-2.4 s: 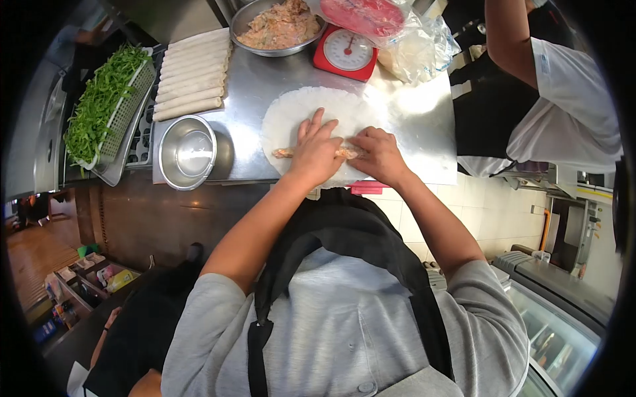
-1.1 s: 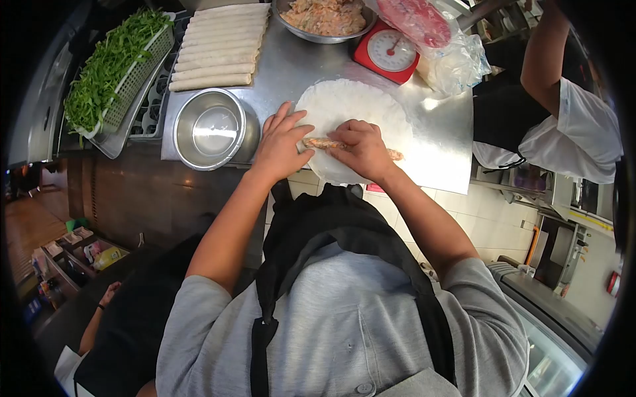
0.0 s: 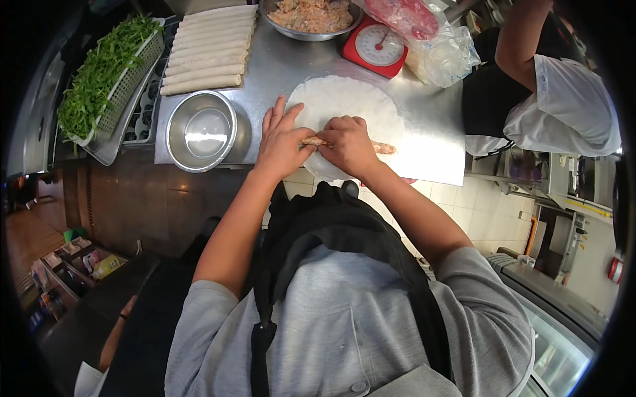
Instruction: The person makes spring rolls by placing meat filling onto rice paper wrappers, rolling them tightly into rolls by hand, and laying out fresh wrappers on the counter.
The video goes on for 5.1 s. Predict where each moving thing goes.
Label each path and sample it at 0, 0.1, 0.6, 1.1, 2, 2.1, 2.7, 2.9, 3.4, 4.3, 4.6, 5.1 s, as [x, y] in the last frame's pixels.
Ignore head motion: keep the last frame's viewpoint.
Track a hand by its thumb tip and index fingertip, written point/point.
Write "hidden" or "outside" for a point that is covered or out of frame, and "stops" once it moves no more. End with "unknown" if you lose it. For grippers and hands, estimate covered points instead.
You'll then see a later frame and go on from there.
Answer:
left hand: [310, 147]/[312, 133] [307, 146]/[307, 135] [292, 146]/[290, 135] [292, 153]/[288, 138] [290, 145]/[292, 132] [290, 145]/[292, 133] [312, 144]/[313, 134] [321, 144]/[322, 137] [316, 146]/[317, 132] [303, 149]/[303, 134] [291, 147]/[293, 133] [291, 146]/[291, 135]
right hand: [323, 149]/[320, 137] [319, 147]/[315, 136] [305, 147]/[303, 137] [300, 145]/[300, 136] [316, 146]/[317, 139] [330, 147]/[332, 142] [340, 150]/[339, 140] [331, 147]/[331, 140] [333, 145]/[333, 135] [328, 147]/[325, 130] [298, 148]/[302, 139] [381, 157]/[382, 147]

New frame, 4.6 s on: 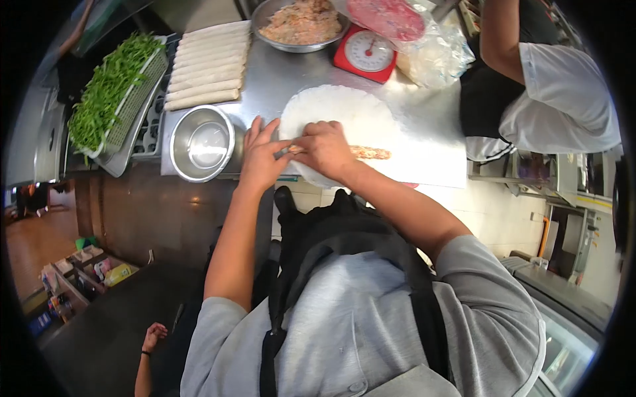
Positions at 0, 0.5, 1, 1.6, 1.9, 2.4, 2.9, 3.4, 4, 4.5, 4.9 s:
left hand: [281, 158]/[282, 145] [281, 157]/[281, 146] [281, 161]/[279, 145] [285, 158]/[279, 146] [283, 158]/[277, 151] [288, 170]/[284, 155] [283, 179]/[273, 165] [280, 161]/[282, 146] [286, 179]/[280, 168] [261, 195]/[260, 185] [269, 156]/[269, 143]
right hand: [287, 159]/[291, 150] [371, 162]/[371, 152] [380, 160]/[379, 150] [385, 157]/[385, 149] [385, 160]/[389, 155] [383, 159]/[390, 156] [367, 121]/[364, 111] [291, 160]/[288, 145] [228, 174]/[204, 159] [221, 132]/[216, 131] [330, 138]/[351, 98]

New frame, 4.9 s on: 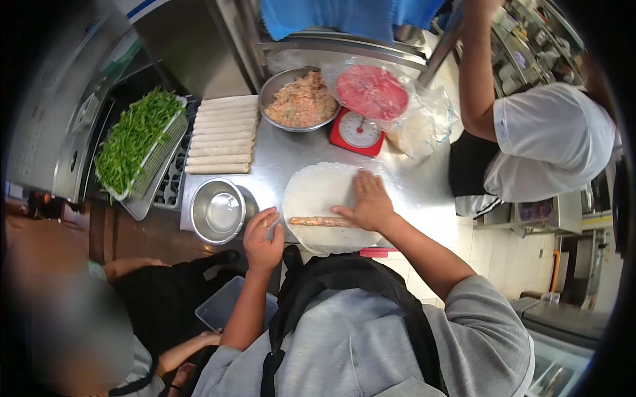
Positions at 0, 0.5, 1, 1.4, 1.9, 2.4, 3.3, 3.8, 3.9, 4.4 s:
left hand: [278, 226]/[278, 216] [284, 234]/[282, 223] [227, 184]/[227, 176] [206, 165]/[204, 155] [259, 127]/[256, 116] [296, 121]/[291, 108] [288, 149]/[275, 138] [227, 170]/[220, 158] [234, 164]/[230, 150] [292, 246]/[293, 234]
right hand: [331, 211]/[351, 174] [361, 215]/[374, 180] [232, 240]/[227, 218] [251, 239]/[246, 203] [315, 206]/[322, 168] [390, 228]/[386, 196] [345, 214]/[340, 179] [288, 220]/[287, 185] [297, 204]/[305, 168] [375, 225]/[377, 222]

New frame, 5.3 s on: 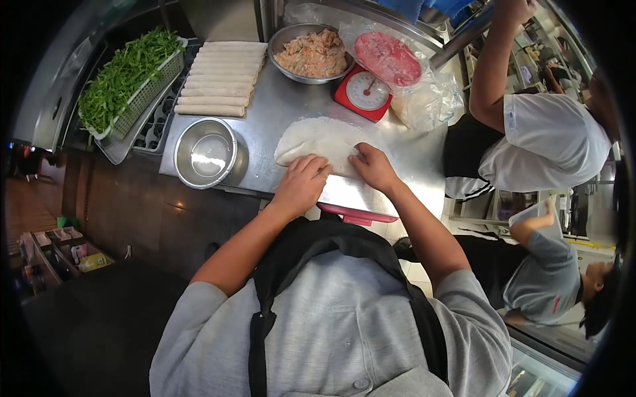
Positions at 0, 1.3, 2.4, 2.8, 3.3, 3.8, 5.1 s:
round white spring roll wrapper: [325, 148] [329, 159] stops
left hand: [321, 185]/[331, 169] [296, 173]/[300, 163] [325, 152]/[333, 137] [340, 168]/[352, 155] [332, 182]/[336, 167] [321, 177]/[322, 165] [303, 175]/[309, 161]
right hand: [350, 158]/[353, 153] [310, 173]/[310, 163] [354, 179]/[350, 171] [357, 179]/[353, 174] [349, 177]/[348, 168] [329, 178]/[331, 169] [341, 182]/[343, 170]

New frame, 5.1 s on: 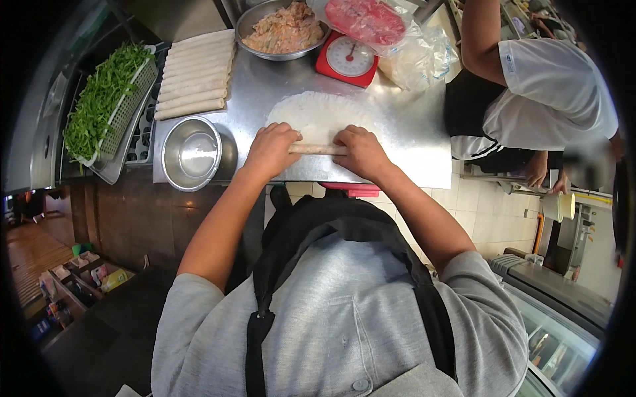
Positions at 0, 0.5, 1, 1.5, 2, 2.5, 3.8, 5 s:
round white spring roll wrapper: [320, 134] [318, 136] [322, 133] [327, 127] [329, 126] [330, 122] [328, 108] [332, 89]
left hand: [296, 156]/[299, 141] [288, 156]/[290, 144] [285, 154]/[285, 141] [291, 134]/[293, 124] [311, 144]/[316, 133] [315, 132]/[317, 121] [316, 118]/[318, 107] [327, 114]/[329, 86]
right hand: [337, 157]/[337, 144] [345, 156]/[345, 148] [360, 154]/[362, 144] [361, 141]/[361, 136] [352, 144]/[349, 134] [346, 137]/[343, 127] [345, 119]/[341, 110] [384, 88]/[379, 80]

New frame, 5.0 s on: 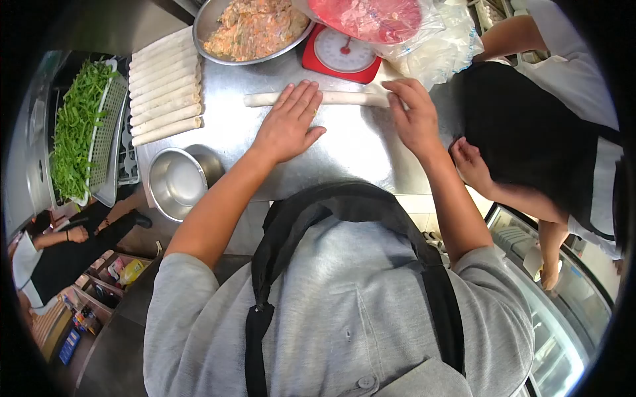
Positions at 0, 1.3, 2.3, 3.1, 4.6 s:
round white spring roll wrapper: [323, 98] [242, 143] [294, 195] [293, 159] [334, 183]
left hand: [319, 125]/[319, 91] [295, 131]/[276, 98] [337, 188]/[331, 170] [350, 168]/[326, 174] [367, 189]/[362, 155]
right hand: [389, 97]/[382, 87] [235, 192]/[232, 151] [323, 231]/[290, 231] [367, 221]/[333, 209] [342, 229]/[337, 189]

